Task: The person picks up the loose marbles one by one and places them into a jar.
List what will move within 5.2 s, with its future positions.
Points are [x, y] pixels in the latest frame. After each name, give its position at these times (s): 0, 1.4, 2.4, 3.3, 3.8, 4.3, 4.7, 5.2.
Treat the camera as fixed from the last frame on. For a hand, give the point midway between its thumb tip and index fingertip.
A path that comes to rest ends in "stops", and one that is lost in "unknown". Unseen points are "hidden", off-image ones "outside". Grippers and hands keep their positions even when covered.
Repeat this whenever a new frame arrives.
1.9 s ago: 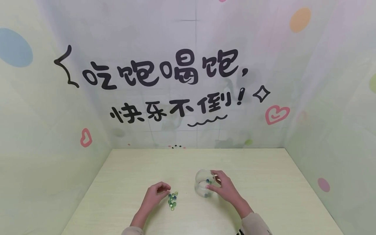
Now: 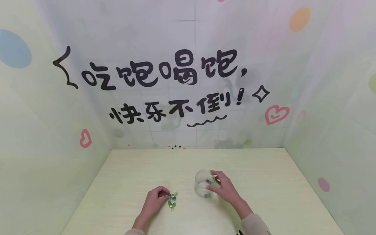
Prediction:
green glass marble: [170, 195] [169, 192] [172, 187] [177, 185] [179, 183] [182, 182] [184, 181] [187, 180]
left hand: [165, 195] [164, 192] [167, 187] [172, 184] [174, 182] [177, 181] [179, 180] [182, 178]

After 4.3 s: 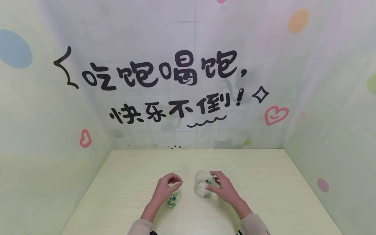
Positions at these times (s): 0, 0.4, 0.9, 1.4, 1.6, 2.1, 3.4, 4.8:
green glass marble: [182, 182] [184, 181] [187, 180] [191, 178] [192, 178] [195, 178] hidden hidden
left hand: [176, 182] [179, 180] [182, 179] [186, 178] [187, 177] [191, 177] [187, 177] [165, 190]

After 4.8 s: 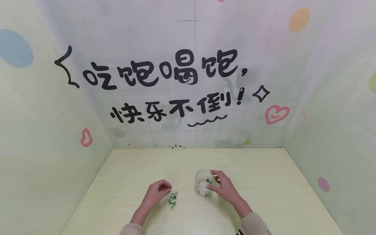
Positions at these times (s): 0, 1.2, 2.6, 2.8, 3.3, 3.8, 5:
dark green glass marble: [170, 201] [170, 201] [170, 201] [170, 201] [170, 201] [167, 200] [170, 192]
left hand: [166, 189] [163, 200] [164, 201] [164, 201] [164, 201] [162, 199] [164, 193]

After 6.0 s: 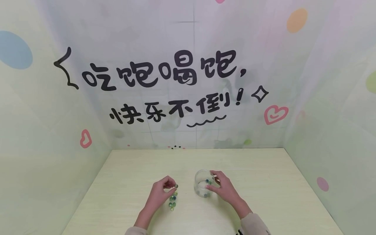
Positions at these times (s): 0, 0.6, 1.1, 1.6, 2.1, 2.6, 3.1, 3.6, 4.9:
dark green glass marble: [176, 186] [181, 182] [185, 180] [189, 178] [192, 177] [195, 175] [197, 175] hidden hidden
left hand: [171, 186] [175, 183] [180, 180] [183, 178] [186, 177] [189, 176] [191, 175] [195, 175] [175, 179]

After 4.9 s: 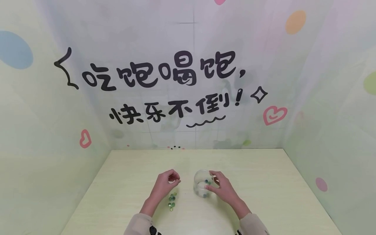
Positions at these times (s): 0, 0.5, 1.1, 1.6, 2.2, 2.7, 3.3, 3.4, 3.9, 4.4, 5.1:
left hand: [174, 179] [169, 184] [166, 190] [163, 195] [164, 201] [164, 203] [165, 204] [165, 204] [165, 205] [165, 204] [165, 200]

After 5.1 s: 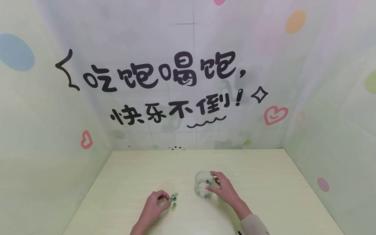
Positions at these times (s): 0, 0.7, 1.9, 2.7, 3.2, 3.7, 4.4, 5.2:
pale green glass marble: [170, 200] [173, 198] [181, 190] [188, 185] [192, 182] [195, 180] [197, 178] [201, 174]
left hand: [166, 201] [169, 197] [176, 190] [183, 185] [186, 182] [190, 180] [193, 177] [196, 173]

